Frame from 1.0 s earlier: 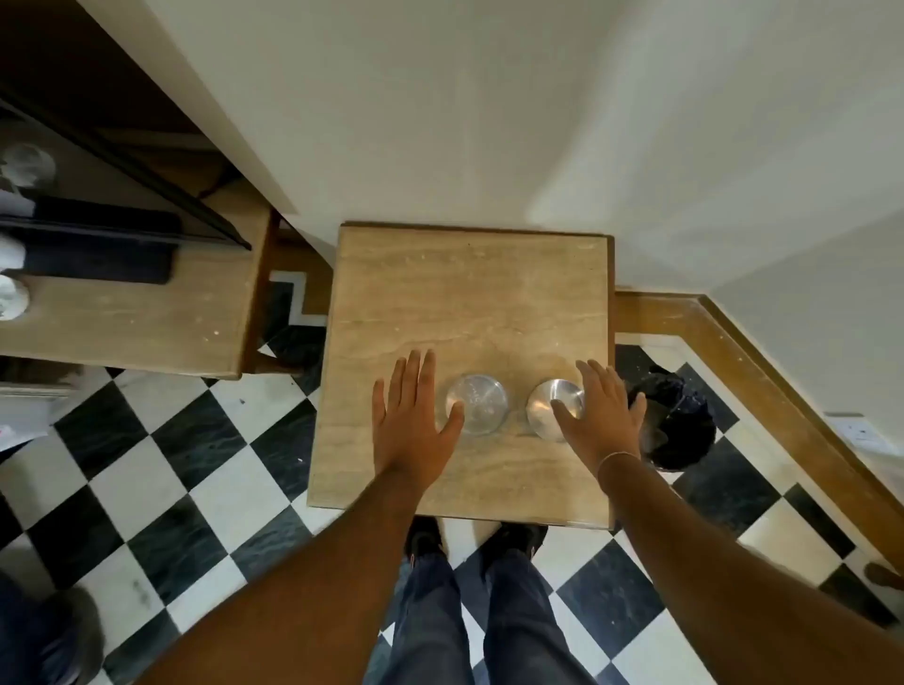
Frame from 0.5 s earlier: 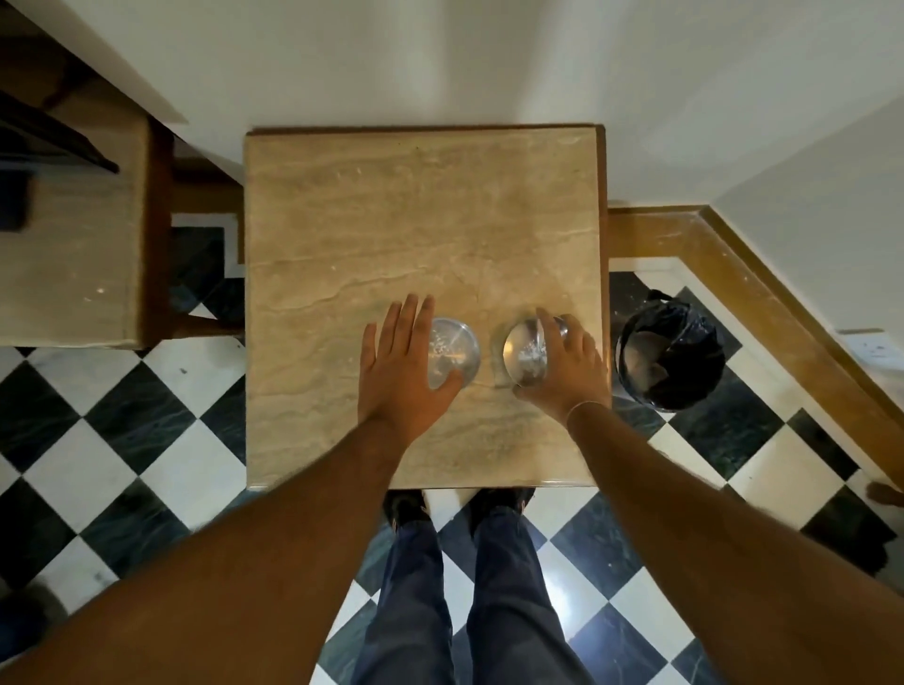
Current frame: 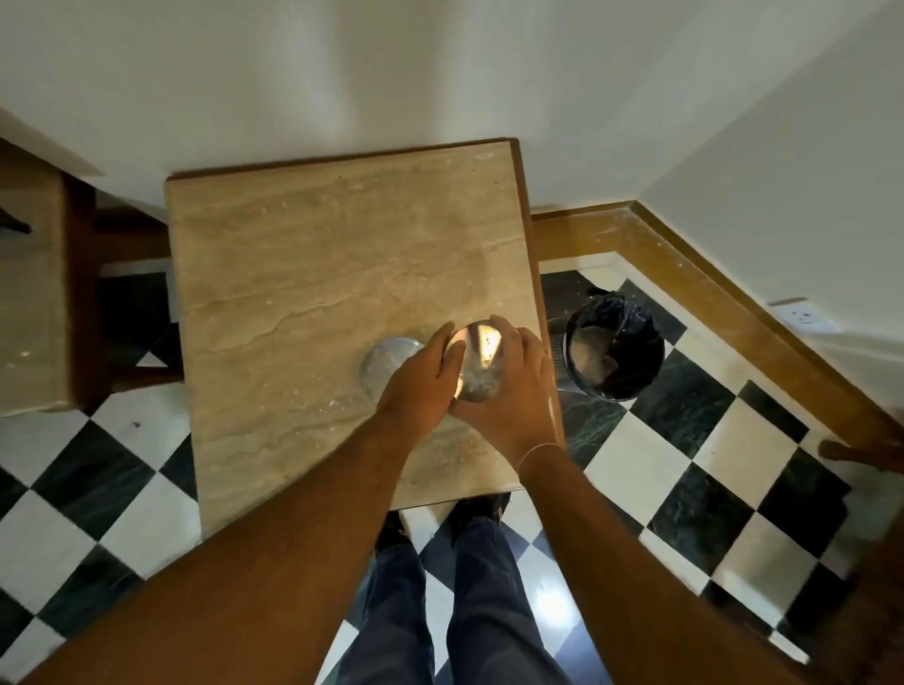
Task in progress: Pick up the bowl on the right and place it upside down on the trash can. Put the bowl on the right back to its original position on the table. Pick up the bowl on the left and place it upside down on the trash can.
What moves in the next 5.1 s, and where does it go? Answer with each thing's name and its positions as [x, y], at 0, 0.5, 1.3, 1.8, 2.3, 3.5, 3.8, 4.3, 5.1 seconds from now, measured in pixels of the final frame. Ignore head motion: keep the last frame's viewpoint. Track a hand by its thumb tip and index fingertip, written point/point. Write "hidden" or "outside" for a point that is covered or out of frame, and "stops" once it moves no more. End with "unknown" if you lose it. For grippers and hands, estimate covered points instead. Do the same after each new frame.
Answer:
shiny steel bowl: [477, 362] [556, 363] [618, 328] [631, 335] [569, 323] [488, 370] stops
dull steel bowl: [394, 371] [394, 371] [394, 371] [394, 371] [394, 371] [394, 371] [394, 371] [382, 373] [535, 320]
left hand: [456, 342]/[450, 325] [523, 315]/[527, 304] [488, 331]/[469, 285] [468, 336]/[445, 290] [435, 332]/[409, 282] [353, 360]/[321, 316] [337, 389]/[316, 325] [381, 421]/[357, 324] [537, 385]/[523, 252]
right hand: [444, 402]/[491, 321] [592, 326]/[529, 339] [584, 334]/[630, 310] [604, 324]/[648, 318] [605, 300]/[574, 302] [499, 342]/[499, 337] [397, 411]/[404, 326] [378, 426]/[375, 329] [574, 282]/[494, 297]

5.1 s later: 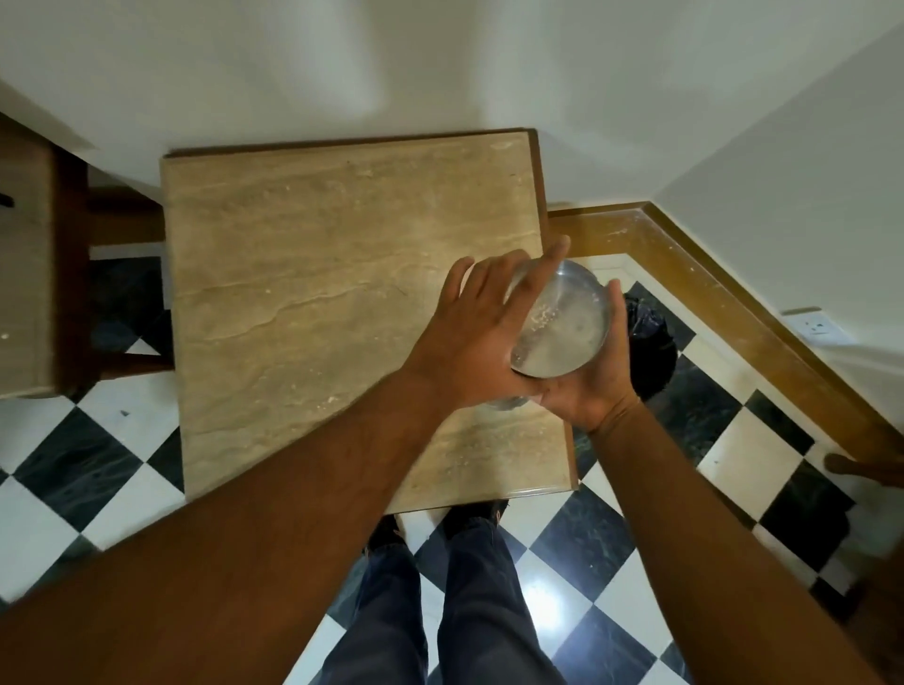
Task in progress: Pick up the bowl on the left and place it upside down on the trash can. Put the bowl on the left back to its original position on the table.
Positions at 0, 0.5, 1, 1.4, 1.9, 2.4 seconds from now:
dull steel bowl: [555, 319] [651, 330] [645, 325] [638, 323] [440, 357] [401, 391]
left hand: [555, 390]/[547, 245] [421, 336]/[382, 282] [407, 342]/[373, 292] [438, 386]/[398, 307] [459, 402]/[422, 287] [430, 429]/[392, 336]
right hand: [601, 279]/[511, 293] [621, 319]/[674, 294] [609, 334]/[662, 306] [674, 306]/[645, 302] [434, 307]/[413, 334] [505, 319]/[497, 324]

